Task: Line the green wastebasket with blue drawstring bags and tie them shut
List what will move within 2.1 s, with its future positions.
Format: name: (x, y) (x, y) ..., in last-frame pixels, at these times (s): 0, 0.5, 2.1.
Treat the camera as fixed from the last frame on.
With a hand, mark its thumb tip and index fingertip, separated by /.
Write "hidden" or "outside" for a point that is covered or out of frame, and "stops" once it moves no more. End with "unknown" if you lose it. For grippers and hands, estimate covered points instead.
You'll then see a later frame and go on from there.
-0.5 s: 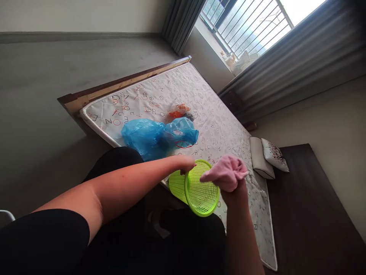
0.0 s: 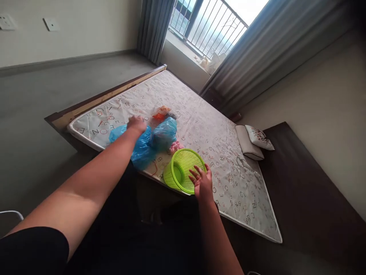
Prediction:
empty blue plastic bag: (138, 147) (145, 148) (169, 203)
left hand: (147, 125)/(142, 123) (160, 163)/(156, 164) (176, 202)/(183, 189)
right hand: (200, 168)/(205, 165) (198, 207)/(196, 205) (210, 198)/(201, 196)

